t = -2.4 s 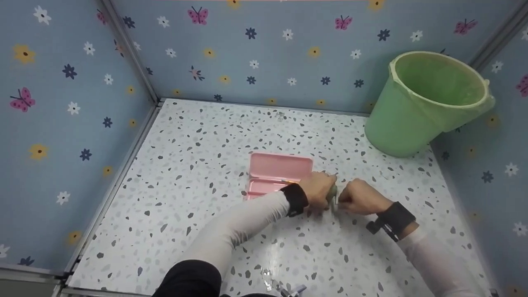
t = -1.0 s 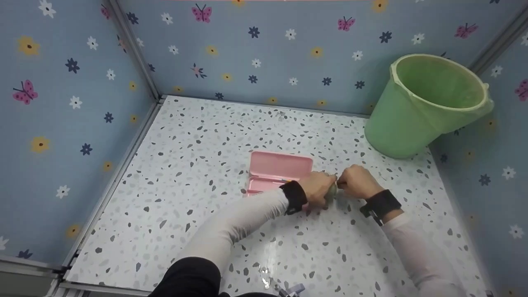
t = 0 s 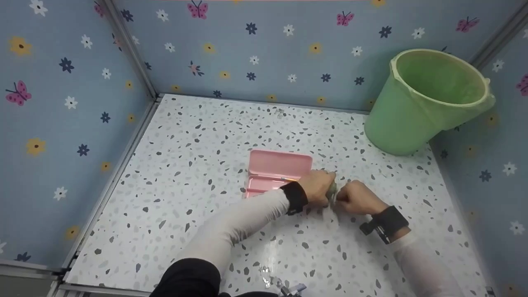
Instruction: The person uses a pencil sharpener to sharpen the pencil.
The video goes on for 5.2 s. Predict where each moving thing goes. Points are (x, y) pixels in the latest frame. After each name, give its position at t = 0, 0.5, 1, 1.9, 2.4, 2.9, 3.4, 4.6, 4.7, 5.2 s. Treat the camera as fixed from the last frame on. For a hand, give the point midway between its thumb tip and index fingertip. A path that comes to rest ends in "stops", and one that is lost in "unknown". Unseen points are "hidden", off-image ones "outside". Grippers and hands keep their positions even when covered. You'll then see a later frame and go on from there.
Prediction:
right hand: (333, 201) (335, 195) (336, 180) (332, 196) (330, 202) (338, 186) (333, 177) (336, 192) (336, 186) (333, 184)

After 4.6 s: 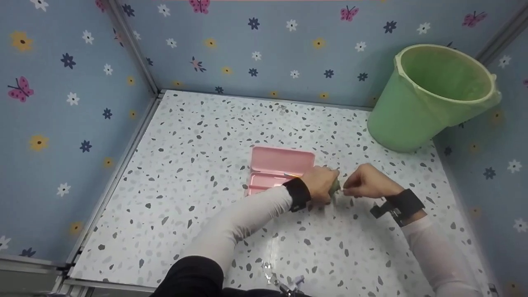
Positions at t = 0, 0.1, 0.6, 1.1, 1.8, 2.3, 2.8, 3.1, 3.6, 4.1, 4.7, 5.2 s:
green crank pencil sharpener: (333, 186) (334, 186) (334, 186) (332, 186) (322, 179) stops
yellow pencil: (291, 174) (291, 174) (291, 174) (291, 174) (301, 178) (303, 178) (302, 178) (306, 179) (307, 180) (308, 180) (291, 175) (285, 161)
left hand: (324, 187) (324, 187) (325, 186) (330, 180) (293, 176) (296, 177) (294, 179) (297, 177) (296, 179) (298, 180) (280, 174) (278, 164)
right hand: (339, 189) (339, 183) (335, 181) (335, 188) (310, 179) (307, 179) stops

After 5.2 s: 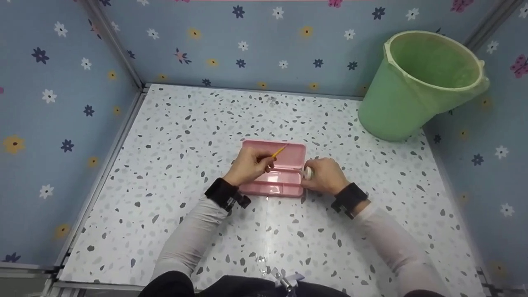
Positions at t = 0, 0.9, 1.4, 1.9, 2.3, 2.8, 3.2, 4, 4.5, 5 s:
green crank pencil sharpener: (309, 172) (309, 173) (309, 173) (310, 174) (310, 174) (314, 167) (315, 134) (290, 140) (289, 146) (291, 150)
yellow pencil: (275, 154) (274, 148) (272, 162) (272, 176) (272, 178) (269, 178) stops
left hand: (268, 157) (268, 150) (267, 162) (265, 173) (263, 173) (285, 164) (306, 153) (289, 138) (286, 149) (288, 152)
right hand: (296, 174) (296, 174) (298, 171) (302, 173) (304, 174) (305, 169) (306, 135) (299, 143) (291, 153) (292, 157)

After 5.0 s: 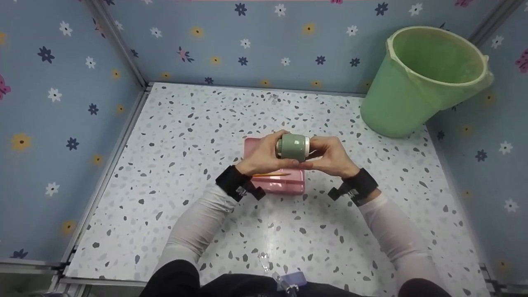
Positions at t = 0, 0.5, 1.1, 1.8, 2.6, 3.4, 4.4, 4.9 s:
green crank pencil sharpener: (294, 147) (290, 142) (278, 143) (279, 148) (280, 150) (285, 153) (281, 143) (285, 146)
clear plastic shavings drawer: (306, 153) (305, 150) (337, 130) (429, 56) (442, 61) hidden (357, 110) (305, 150)
left hand: (291, 149) (287, 145) (275, 145) (275, 150) (275, 151) (281, 154) (277, 143) (282, 145)
right hand: (294, 154) (302, 149) (341, 128) (429, 52) (445, 56) (434, 60) (356, 110) (303, 149)

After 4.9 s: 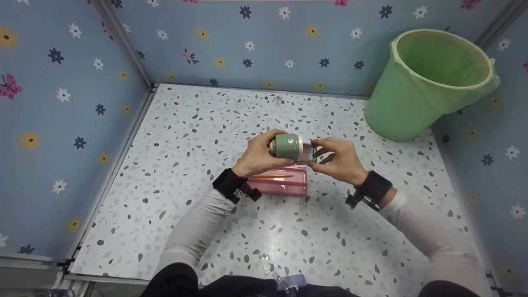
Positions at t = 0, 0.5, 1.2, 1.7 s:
green crank pencil sharpener: (287, 147) (295, 153) (321, 166) (343, 169)
left hand: (284, 146) (290, 154) (314, 163) (334, 169)
right hand: (306, 150) (298, 158) (316, 171) (337, 174)

